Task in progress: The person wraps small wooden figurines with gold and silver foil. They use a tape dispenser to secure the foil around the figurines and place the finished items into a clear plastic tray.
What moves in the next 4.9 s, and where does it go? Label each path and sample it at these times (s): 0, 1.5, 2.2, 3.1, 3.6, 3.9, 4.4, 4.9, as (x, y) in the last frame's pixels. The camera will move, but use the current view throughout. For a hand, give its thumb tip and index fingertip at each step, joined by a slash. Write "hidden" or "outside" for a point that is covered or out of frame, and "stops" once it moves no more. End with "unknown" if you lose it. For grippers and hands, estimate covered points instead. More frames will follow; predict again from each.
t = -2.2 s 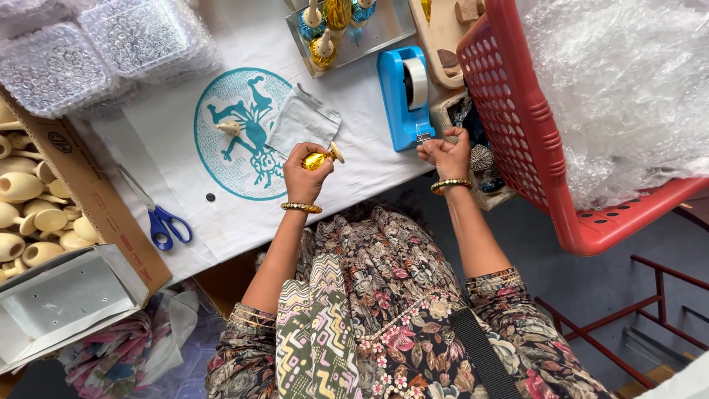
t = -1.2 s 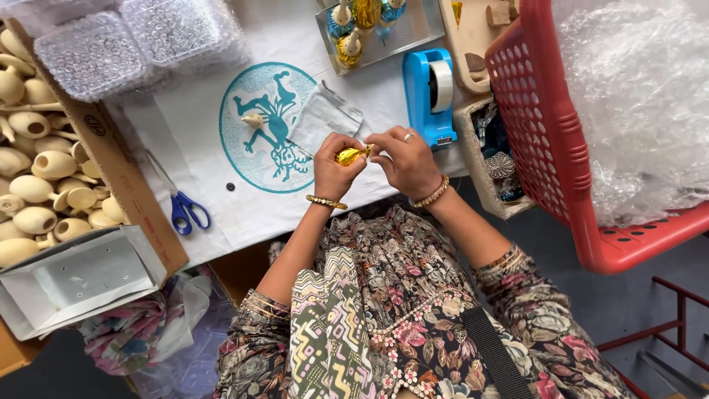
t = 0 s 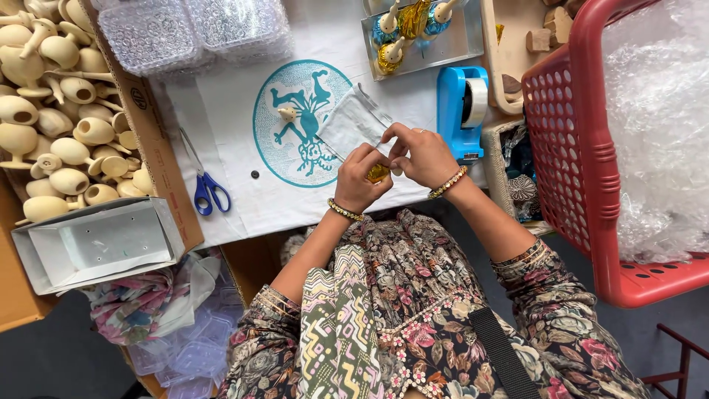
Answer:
gold foil-wrapped wooden figurine: (378, 172) (408, 192) (388, 183) (381, 183) (372, 152) (368, 132) (352, 111) (340, 119)
pointed wooden stick top: (287, 113) (287, 113) (287, 113) (287, 113) (287, 113) (287, 113) (285, 121) (308, 121)
left hand: (389, 173)/(385, 165) (406, 198)/(419, 188) (399, 188)/(399, 184) (391, 188)/(389, 156) (383, 154)/(361, 117) (372, 153)/(362, 116) (319, 132)/(291, 115) (327, 119)/(326, 112)
right hand: (395, 162)/(388, 141) (415, 182)/(407, 176) (406, 181)/(399, 172) (396, 188)/(392, 172) (380, 163)/(377, 143) (370, 149)/(370, 119) (354, 124)/(348, 95) (351, 139)/(352, 101)

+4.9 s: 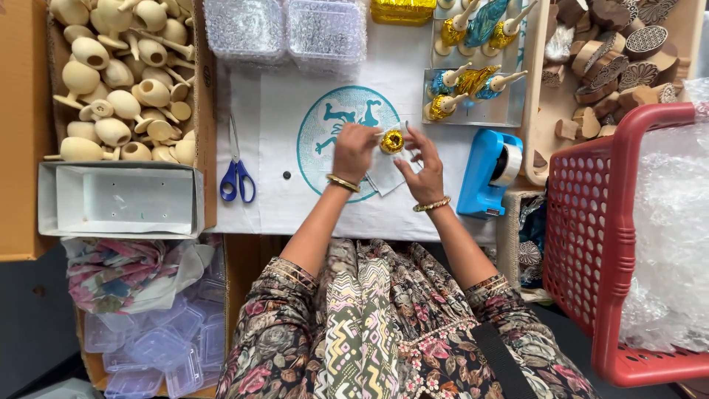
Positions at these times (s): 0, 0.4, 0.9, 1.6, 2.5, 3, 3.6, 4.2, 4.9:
gold foil-wrapped wooden figurine: (392, 141) (394, 141) (390, 142) (391, 139) (400, 150) (403, 160) (404, 149) (511, 113) (506, 107)
pointed wooden stick top: (373, 133) (406, 138) (397, 136) (397, 136) (419, 151) (419, 156) (438, 122) (545, 109) (525, 101)
left hand: (377, 138)/(379, 131) (391, 139)/(386, 102) (407, 153)/(402, 123) (406, 152)/(402, 125) (408, 167)/(408, 139) (421, 177)/(410, 149) (424, 165)/(411, 135) (445, 187)/(443, 132) (399, 203)/(395, 163)
right hand: (395, 161)/(409, 128) (407, 136)/(409, 130) (403, 135)/(405, 130) (402, 138)/(404, 135) (426, 144)/(425, 137) (435, 153)/(438, 151) (441, 143)/(485, 95) (497, 124)/(519, 101) (496, 119)/(515, 93)

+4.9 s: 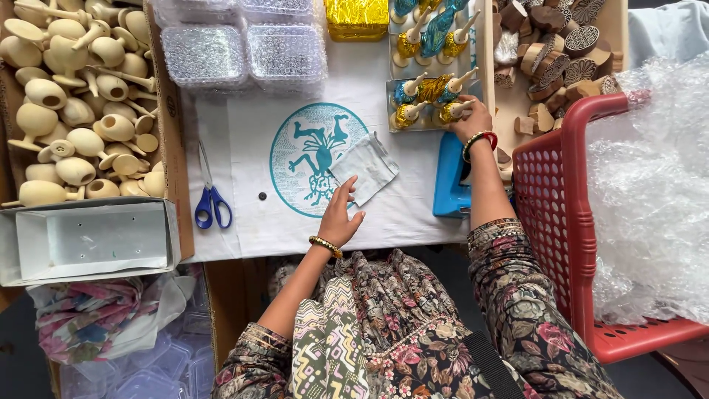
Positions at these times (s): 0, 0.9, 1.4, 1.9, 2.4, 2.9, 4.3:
left hand: (364, 214)/(354, 175) (348, 206)/(356, 191) (351, 190)/(341, 201) (319, 214)/(320, 213) (265, 187)/(271, 190) (85, 230)/(88, 235) (137, 117)/(100, 94)
right hand: (445, 125)/(459, 99) (502, 108)/(503, 102) (384, 184)/(385, 168) (419, 143)/(433, 131) (405, 185)/(408, 170) (390, 171)/(384, 158) (374, 203)/(378, 168)

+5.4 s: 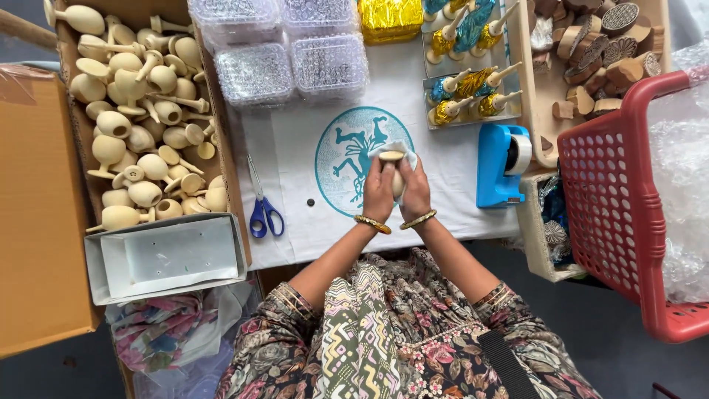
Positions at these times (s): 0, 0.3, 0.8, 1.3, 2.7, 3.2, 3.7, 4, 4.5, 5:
small pale grey cloth: (402, 154) (400, 156) (384, 189) (374, 189) (394, 202) (399, 208) (419, 184) (411, 199) (424, 190) (413, 197)
plain wooden figurine: (393, 174) (389, 163) (386, 209) (370, 200) (387, 198) (393, 202) (406, 192) (403, 197) (412, 192) (405, 194)
left hand: (390, 163)/(392, 153) (392, 166)/(387, 145) (379, 192)/(374, 191) (368, 193)/(364, 180) (375, 173)/(386, 178) (383, 170)/(393, 182) (387, 182)/(389, 183) (387, 171)/(400, 173) (395, 186)/(397, 181) (382, 167)/(395, 171)
right hand: (406, 159)/(398, 149) (399, 164)/(397, 148) (389, 182)/(380, 192) (364, 214)/(372, 209) (373, 201)/(387, 189) (375, 215)/(392, 197) (415, 181)/(421, 167) (395, 198)/(410, 187) (418, 187)/(430, 169) (400, 194)/(411, 183)

